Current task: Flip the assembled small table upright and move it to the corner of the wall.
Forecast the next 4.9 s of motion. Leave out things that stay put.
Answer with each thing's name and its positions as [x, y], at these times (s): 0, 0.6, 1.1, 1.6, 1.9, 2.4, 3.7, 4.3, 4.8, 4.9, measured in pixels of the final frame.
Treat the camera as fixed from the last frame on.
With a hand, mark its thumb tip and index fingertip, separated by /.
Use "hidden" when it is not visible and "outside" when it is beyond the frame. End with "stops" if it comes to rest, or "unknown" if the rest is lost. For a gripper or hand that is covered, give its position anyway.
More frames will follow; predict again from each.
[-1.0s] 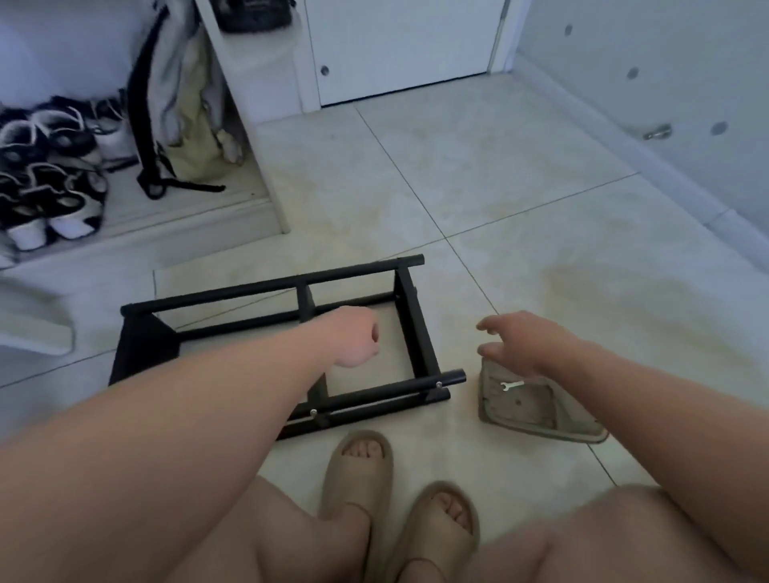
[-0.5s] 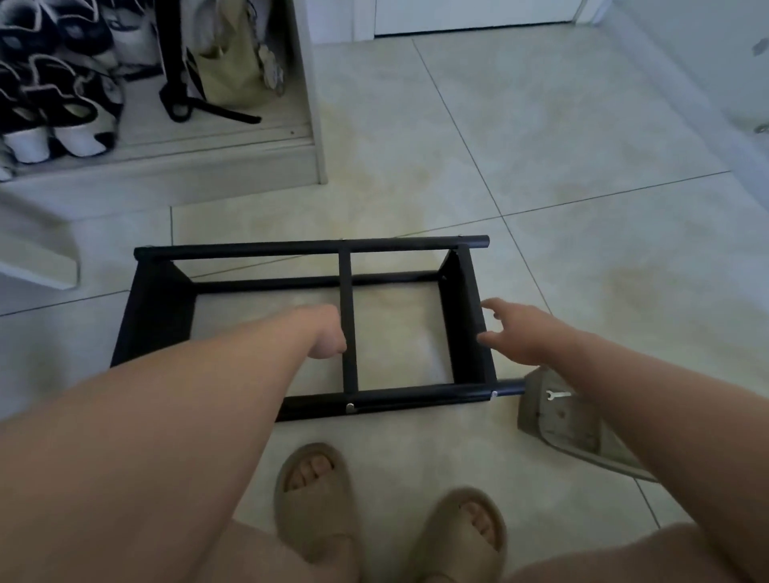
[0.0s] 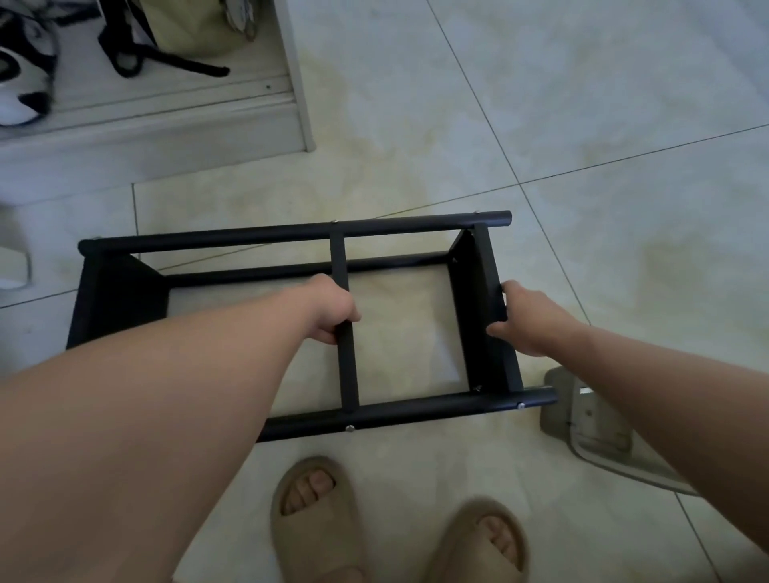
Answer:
small black three-tier table: [336, 325] [348, 218] [420, 96] [439, 121] [442, 127] [451, 107] stops
left hand: [355, 314]/[344, 309] [362, 219]/[354, 206] [408, 136]/[357, 162] [377, 181]/[346, 166] [390, 235]/[374, 156] [347, 309]/[314, 197] [270, 477]/[225, 378] unknown
right hand: [490, 325]/[504, 299] [591, 174]/[584, 140] unknown

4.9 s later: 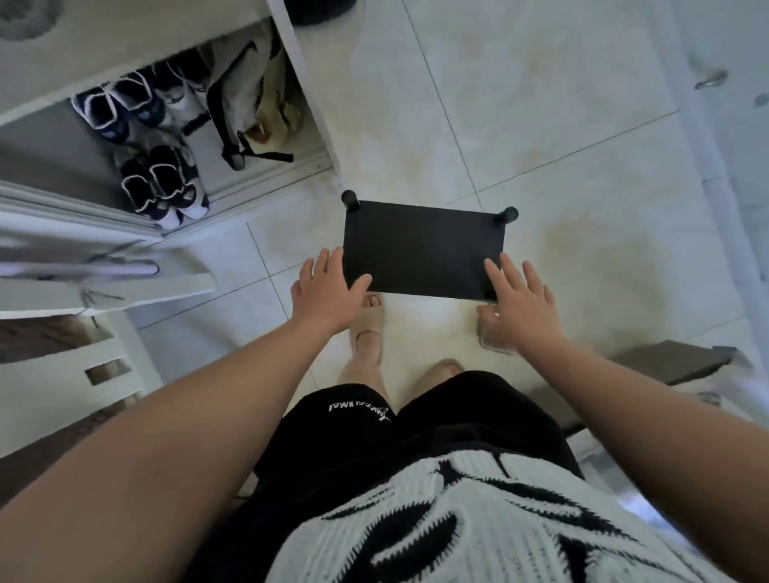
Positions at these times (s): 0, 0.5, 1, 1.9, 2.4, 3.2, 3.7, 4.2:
small black three-tier table: [423, 249] [420, 264] [438, 218] outside outside outside outside outside
left hand: [364, 274]/[336, 247] [364, 247]/[348, 253] [379, 179]/[374, 200] outside outside outside outside outside
right hand: [482, 305]/[491, 260] [479, 264]/[490, 254] [528, 211]/[522, 213] outside outside outside outside outside

